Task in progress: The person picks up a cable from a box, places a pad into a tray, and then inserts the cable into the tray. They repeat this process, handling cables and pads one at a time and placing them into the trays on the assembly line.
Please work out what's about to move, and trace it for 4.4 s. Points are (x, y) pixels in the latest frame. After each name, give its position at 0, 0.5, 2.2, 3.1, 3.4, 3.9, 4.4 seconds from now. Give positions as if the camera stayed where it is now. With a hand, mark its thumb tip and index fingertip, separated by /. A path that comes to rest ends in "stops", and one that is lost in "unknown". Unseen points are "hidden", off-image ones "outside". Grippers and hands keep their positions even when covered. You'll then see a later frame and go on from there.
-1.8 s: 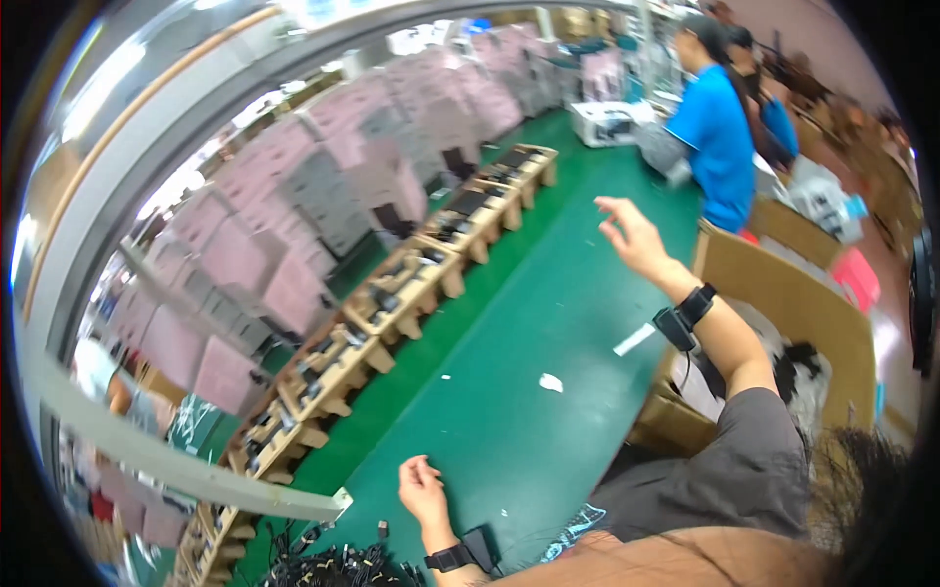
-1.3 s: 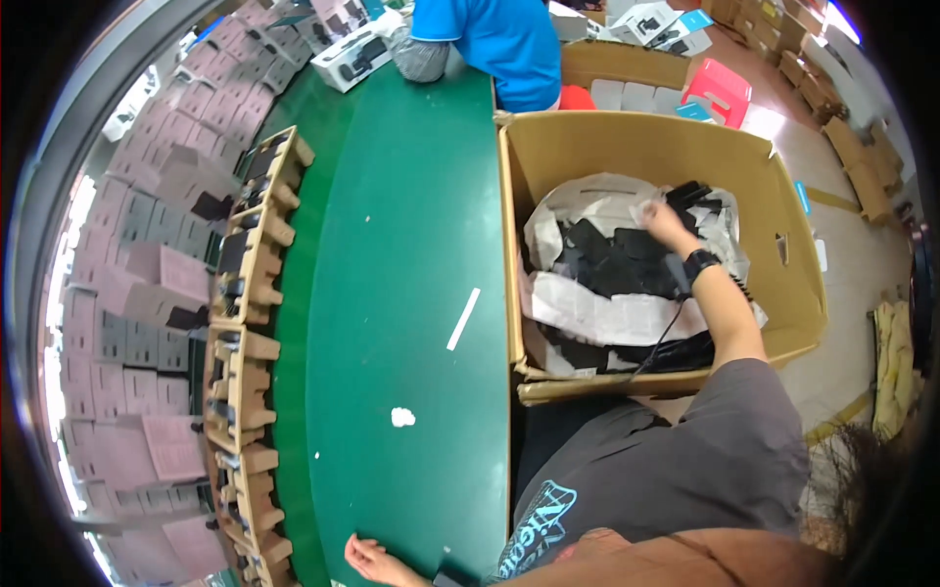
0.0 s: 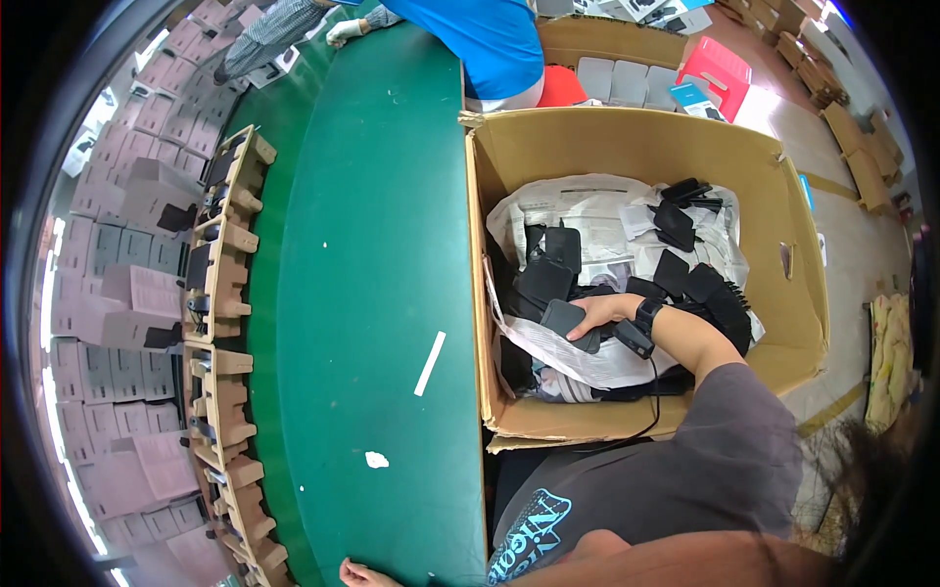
stack of black pads: (570, 323) (581, 317) (315, 433) (367, 483) stops
newspaper sheet: (566, 355) (566, 355) (566, 381) (583, 421) (425, 431) (487, 345) (486, 471)
black square pad: hidden hidden (285, 420) (354, 268) (456, 147) (132, 275) (323, 574)
black square pad: hidden hidden (301, 386) (365, 475) stops
left hand: (353, 558)/(349, 556) (352, 560)/(349, 559) (568, 397)/(572, 376) (560, 435)/(561, 415) (496, 468)/(498, 440) (548, 397)/(539, 370) (408, 522)/(356, 534)
right hand: (572, 341)/(561, 324) (586, 329)/(577, 312) (314, 376)/(302, 335) (388, 221)/(377, 206) (468, 113)/(469, 95) (250, 95)/(252, 24) (348, 487)/(328, 478)

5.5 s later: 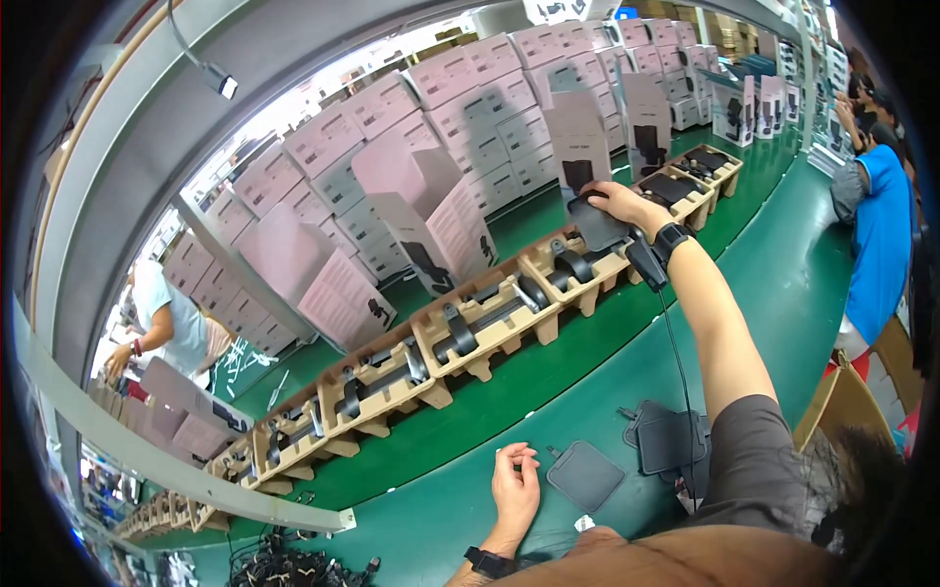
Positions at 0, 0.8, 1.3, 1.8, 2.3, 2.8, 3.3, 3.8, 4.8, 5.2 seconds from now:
black square pad: (586, 475) (586, 475) (586, 475) (586, 475) (586, 475) (586, 475) (586, 475) (586, 475) (586, 475) (509, 520)
coiled black cable: hidden hidden (294, 546) (421, 516) (514, 540) (572, 235) (543, 237) (541, 259) (540, 265) (549, 269)
left hand: (530, 456)/(523, 446) (516, 491)/(509, 478) (471, 531)/(469, 522) (435, 499)/(426, 477) (529, 499)/(537, 516) (455, 472)/(453, 466) (441, 478)/(440, 471) (436, 482)/(436, 476) (417, 490)/(421, 487) (411, 489)/(415, 487)
right hand: (591, 202)/(584, 192) (319, 541)/(312, 534) (312, 533)/(307, 522) (436, 510)/(434, 497) (537, 537)/(489, 516) (573, 240)/(587, 240) (545, 231)/(550, 230) (545, 240)/(553, 231) (549, 263)/(545, 257) (499, 531)/(460, 538)

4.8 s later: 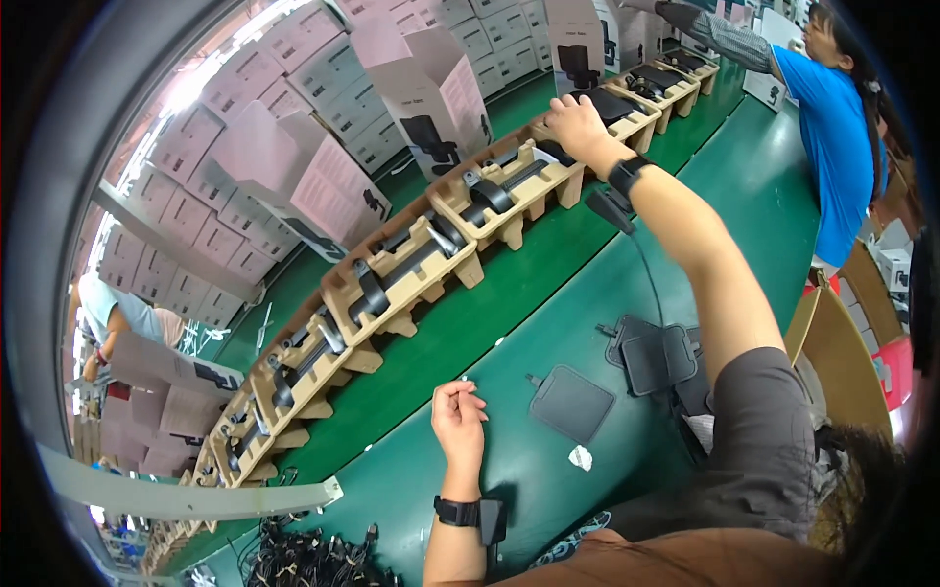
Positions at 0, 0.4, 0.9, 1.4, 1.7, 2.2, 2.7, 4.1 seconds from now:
black square pad: (570, 404) (558, 411) (504, 192) (514, 158) (510, 174) hidden hidden (512, 168)
coiled black cable: (554, 132) (576, 127) stops
coiled black cable: hidden hidden hidden hidden hidden (340, 568) (354, 556) (465, 420)
left hand: (468, 390)/(471, 386) (459, 392)/(463, 388) (452, 397)/(458, 393) (447, 403)/(454, 400) (452, 397)/(457, 392) (473, 407)/(466, 404) (456, 458)/(452, 456) (438, 428)/(452, 425)
right hand: (559, 131)/(554, 127) (574, 407)/(536, 428) (526, 201)/(532, 184) (528, 149)/(533, 130) (507, 172)/(504, 151) (337, 536)/(329, 533) (359, 557)/(347, 537) (497, 426)/(479, 401)

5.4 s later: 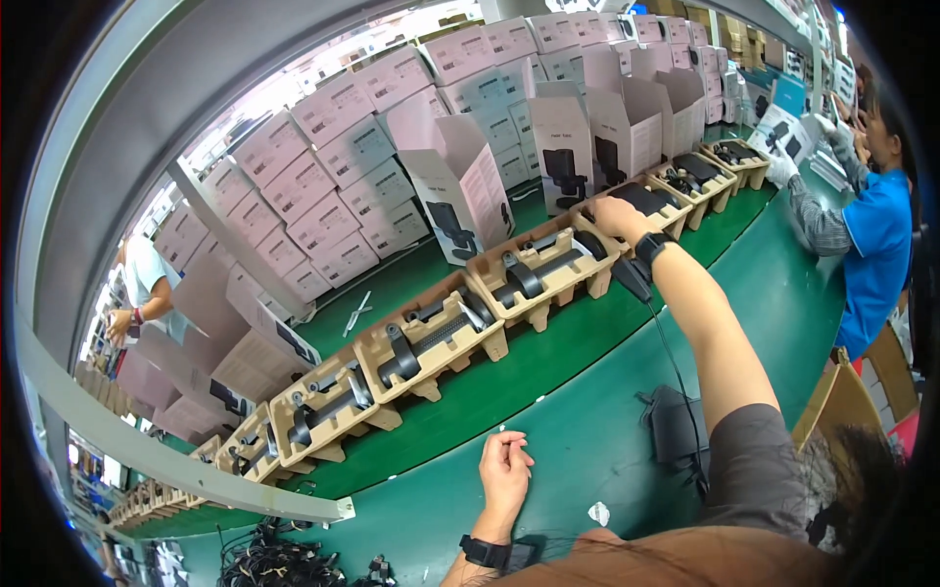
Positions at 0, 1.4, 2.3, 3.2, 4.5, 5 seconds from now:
black square pad: (677, 429) (555, 228) (526, 262) hidden (538, 257) (538, 257)
coiled black cable: (590, 216) (609, 223) stops
coiled black cable: hidden hidden hidden outside (321, 538) (368, 525)
left hand: (515, 444)/(517, 438) (490, 451)/(497, 448) (488, 443)/(491, 440) (479, 484)/(473, 482) (464, 503)/(459, 493) (475, 521)/(456, 492)
right hand: (591, 220)/(590, 217) (570, 234)/(577, 221) (490, 302)/(478, 290) outside (348, 510)/(357, 500) (402, 470)/(405, 483)

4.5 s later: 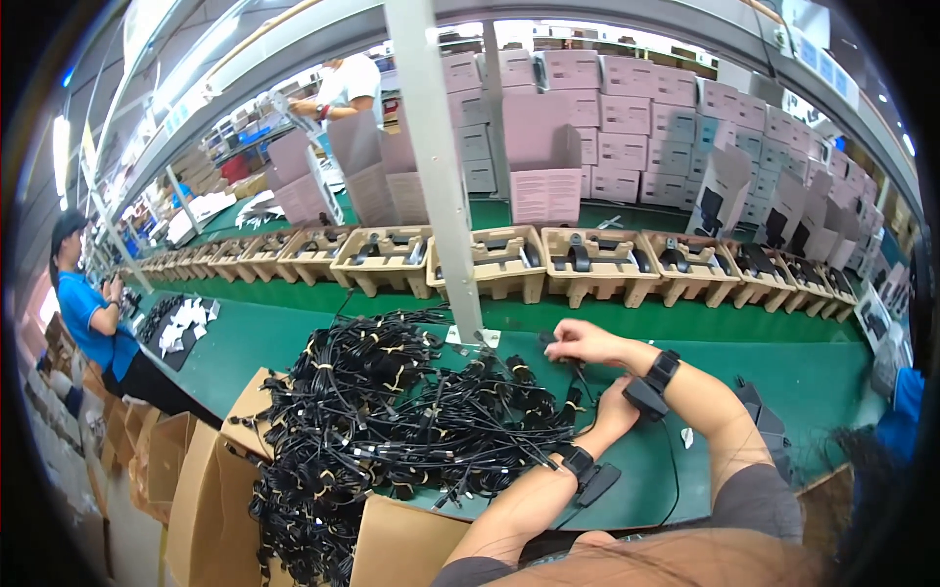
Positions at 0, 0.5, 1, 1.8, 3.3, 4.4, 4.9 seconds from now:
black square pad: hidden hidden hidden hidden (724, 450) (633, 370) (625, 369)
coiled black cable: (555, 346) (685, 321) (708, 364) (742, 250) (746, 251) (753, 257) (753, 257)
left hand: (638, 394)/(639, 383) (661, 401)/(654, 373) (680, 365)/(682, 371) (642, 378)/(644, 376) (620, 372)/(621, 370) (624, 383)/(636, 387) (605, 384)/(612, 376)
right hand: (549, 349)/(557, 346) (669, 318)/(656, 333) (686, 386)/(693, 365) (742, 249)/(745, 258) (728, 286)/(729, 273) (635, 417)/(646, 398) (637, 380)/(647, 373)

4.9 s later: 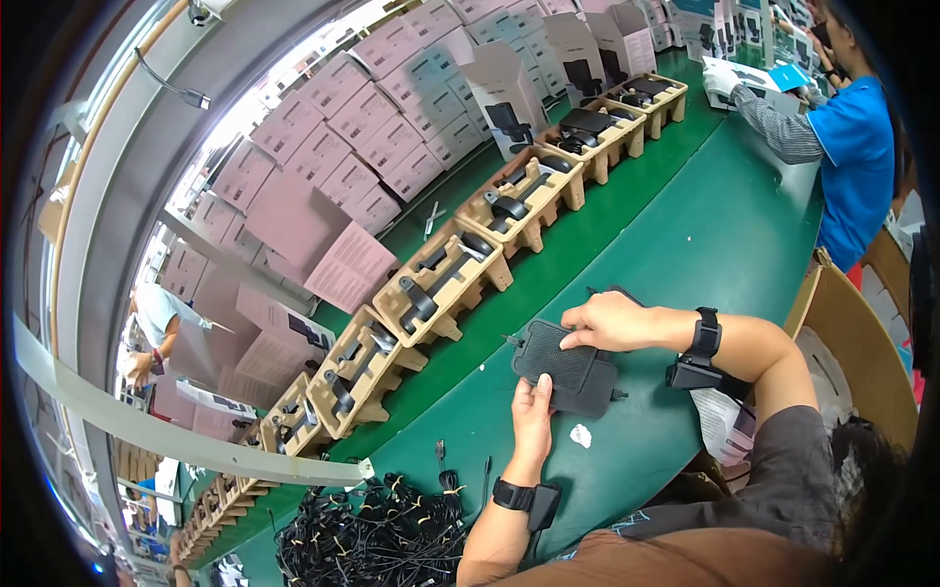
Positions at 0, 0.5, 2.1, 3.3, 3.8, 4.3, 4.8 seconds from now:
black square pad: (552, 357) (528, 381) hidden (459, 456) stops
coiled black cable: hidden hidden (381, 515) (475, 443) (494, 461) (477, 201) (474, 212)
left hand: (549, 379)/(548, 363) (520, 389)/(516, 364) (505, 373)/(505, 369) (507, 420)/(503, 395) (499, 424)/(519, 439) (455, 408)/(454, 403) (449, 417)/(454, 414)
right hand: (572, 352)/(575, 332) (551, 367)/(526, 329) (396, 481)/(373, 495) (499, 457)/(486, 444) (522, 435)/(487, 427) (514, 192)/(519, 191) (489, 190)/(503, 185)

